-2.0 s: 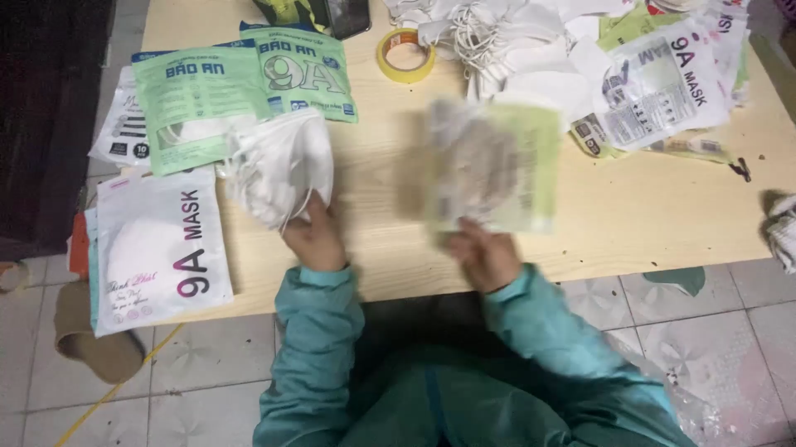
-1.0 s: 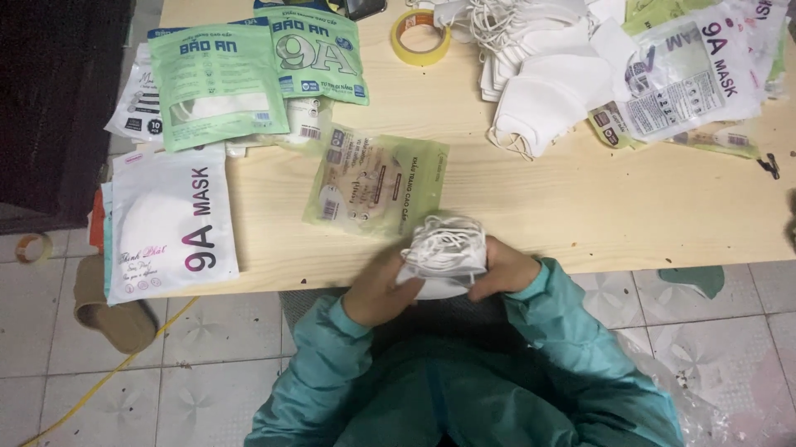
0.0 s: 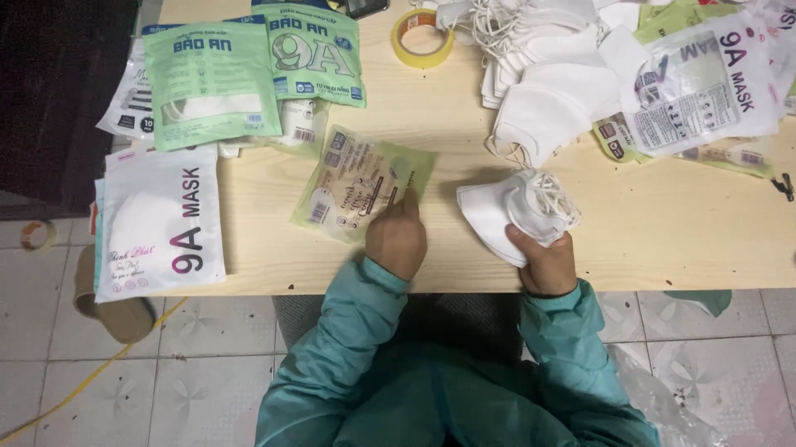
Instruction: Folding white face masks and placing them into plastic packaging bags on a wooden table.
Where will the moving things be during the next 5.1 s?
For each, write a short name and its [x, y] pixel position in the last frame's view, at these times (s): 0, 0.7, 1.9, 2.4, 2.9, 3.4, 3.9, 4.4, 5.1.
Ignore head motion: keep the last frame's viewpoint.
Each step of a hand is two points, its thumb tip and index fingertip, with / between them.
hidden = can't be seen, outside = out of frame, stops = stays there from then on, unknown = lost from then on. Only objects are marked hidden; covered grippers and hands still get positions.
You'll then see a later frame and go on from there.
light green plastic mask bag: [364, 187] [372, 202] [352, 218] [339, 234] [388, 239] [398, 263] [227, 87] [239, 69] [239, 69]
stack of folded white masks: [516, 214] [519, 216] [445, 231] [436, 234] [379, 246] [386, 269] [215, 86] [236, 70] [236, 70]
white face mask: [545, 112] [545, 112] [545, 112] [545, 112] [545, 112] [545, 112] [545, 112] [536, 109] [497, 121]
left hand: [412, 217]/[410, 192] [426, 217]/[413, 202] [380, 226]/[384, 202] [387, 243]/[389, 204] [465, 280]/[461, 257] [355, 287]/[358, 264] [191, 109]/[200, 94] [402, 150]/[401, 140] [400, 134]/[409, 128]
right hand: [505, 226]/[528, 198] [506, 227]/[529, 198] [451, 250]/[449, 244] [421, 254]/[425, 252] [412, 259]/[413, 258] [413, 234]/[407, 218] [465, 196]/[461, 183] [539, 125]/[563, 91] [532, 112]/[535, 108]

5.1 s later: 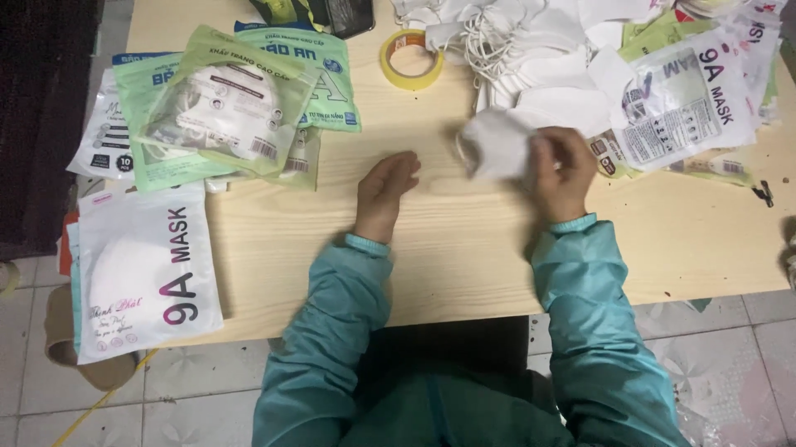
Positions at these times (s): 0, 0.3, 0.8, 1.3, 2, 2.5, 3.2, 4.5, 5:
white face mask: [500, 144] [447, 209] [450, 205] [429, 198] [450, 218] [453, 215] [432, 209] [450, 210] [447, 208]
white face mask: hidden [539, 132] [529, 134] [476, 201] [456, 216] [457, 211] hidden hidden hidden
white face mask: hidden hidden hidden [559, 121] [559, 121] [552, 119] [482, 198] [455, 206] [452, 204]
left hand: [404, 162]/[412, 155] [425, 178]/[435, 166] [421, 178]/[429, 166] [414, 177]/[421, 171] [431, 184]/[442, 184] [426, 186]/[440, 180] [418, 179]/[428, 176] [426, 180]/[438, 175] [423, 179]/[435, 175]
right hand: [536, 136]/[538, 132] [462, 184]/[461, 172] [528, 137]/[541, 121] [485, 171]/[493, 158] [458, 189]/[462, 179] [546, 123]/[568, 87] [482, 175]/[486, 157] [539, 124]/[553, 101] [542, 121]/[567, 94]

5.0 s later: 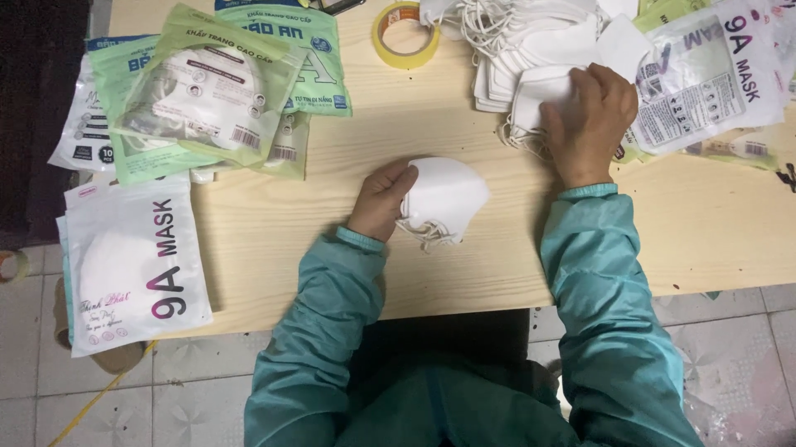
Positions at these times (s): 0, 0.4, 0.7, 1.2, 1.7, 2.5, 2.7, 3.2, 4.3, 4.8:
white face mask: [550, 99] [502, 151] [449, 196] [446, 199] [453, 196] [454, 195] [454, 195] [449, 192] hidden hidden
white face mask: hidden [563, 99] [563, 99] [563, 99] [563, 99] [555, 100] [549, 101] [551, 104] [457, 195] [456, 192]
white face mask: hidden hidden hidden hidden hidden hidden hidden hidden [569, 99] [551, 107]
right hand: [545, 103]/[572, 73] [518, 130]/[528, 118] [443, 169]/[450, 164] [436, 176]/[447, 168] [507, 122]/[510, 113] [558, 97]/[576, 82] [546, 103]/[575, 62] [588, 94]/[589, 92] [501, 130]/[508, 117] [567, 101]/[584, 78]

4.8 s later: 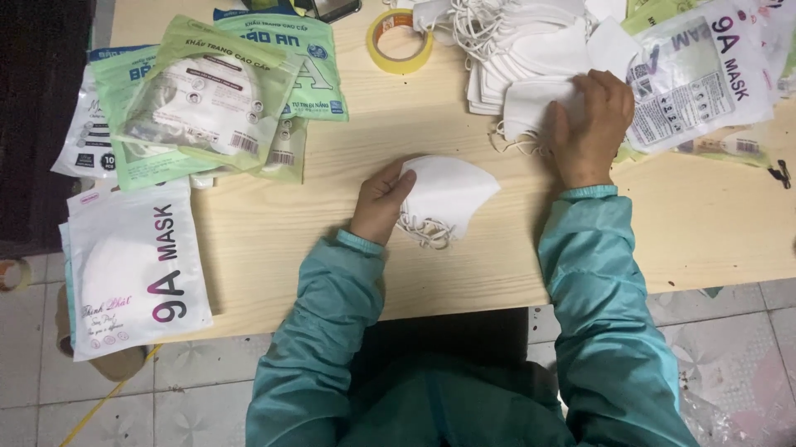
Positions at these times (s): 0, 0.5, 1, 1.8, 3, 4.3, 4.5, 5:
white face mask: [445, 197] [444, 196] [429, 197] [442, 198] [433, 203] [435, 207] [431, 203] [439, 201]
white face mask: [542, 108] [538, 111] [462, 175] [448, 191] hidden hidden hidden hidden
white face mask: hidden hidden [552, 100] [552, 100] [451, 187] [441, 177] [469, 162] [443, 196]
right hand: [558, 102]/[573, 80] [564, 102]/[567, 91] [472, 150]/[479, 134] [506, 121]/[511, 121] [467, 164]/[469, 150] [464, 146]/[460, 147] [500, 137]/[500, 134] [459, 170]/[452, 162]

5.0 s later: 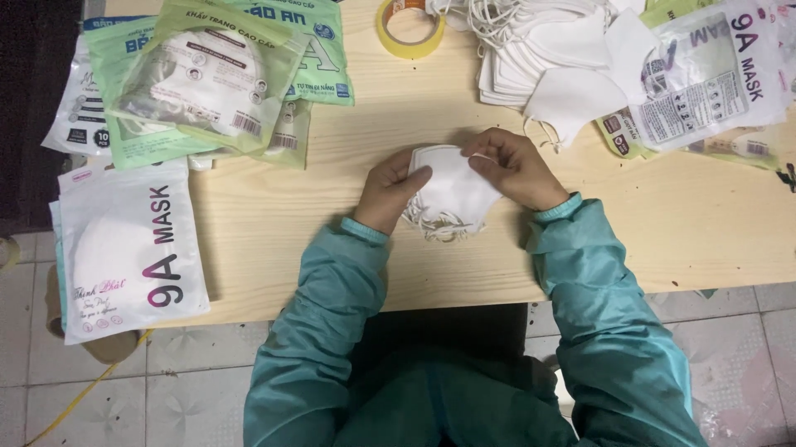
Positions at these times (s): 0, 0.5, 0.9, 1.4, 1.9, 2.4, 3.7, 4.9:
white face mask: [448, 190] [452, 187] [440, 189] [455, 193] [452, 188] [440, 187] [439, 172] [439, 171]
white face mask: [453, 185] [457, 181] [435, 177] hidden hidden hidden hidden hidden
white face mask: [573, 101] [564, 101] [493, 165] [460, 187] [458, 182] [439, 179] hidden hidden
white face mask: [629, 46] [629, 46] [629, 46] [629, 46] [636, 51] [508, 124] [439, 165] [435, 165]
left hand: [433, 168]/[431, 147] [422, 169]/[415, 136] [422, 168]/[430, 154] [420, 164]/[425, 162] [423, 160]/[432, 158] [409, 161]/[417, 161] [397, 148]/[409, 147] [402, 151]/[408, 149]
right hand: [469, 159]/[462, 150] [574, 104]/[608, 63] [506, 138]/[513, 118] [542, 112]/[542, 104] [645, 88]/[642, 77] [556, 113]/[558, 105] [484, 140]/[479, 132] [554, 7]/outside

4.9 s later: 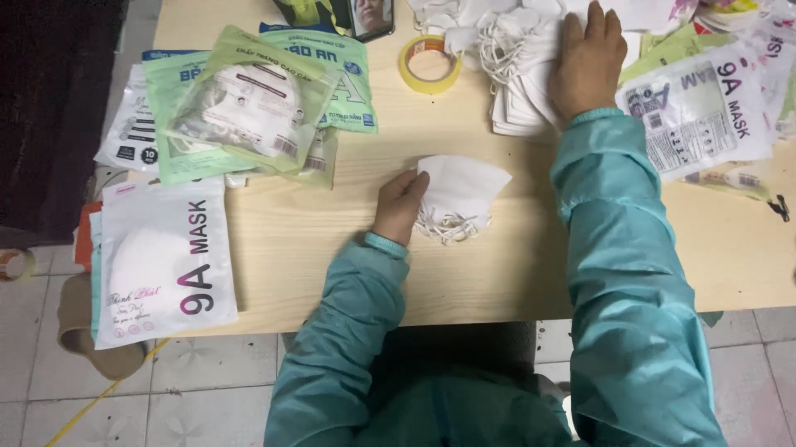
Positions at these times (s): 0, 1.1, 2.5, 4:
white face mask: [459, 195] [459, 208] [437, 192] [440, 186]
bunch of white face masks: [612, 31] [555, 182] [545, 156] [545, 156]
white face mask: [463, 35] [463, 35] outside outside
left hand: [426, 175]/[430, 174] [428, 186]/[429, 183] [432, 175]/[439, 169] [437, 167]/[445, 158]
right hand: [565, 53]/[573, 13] [573, 157]/[597, 135] [385, 40]/[407, 4] [406, 40]/[422, 19]

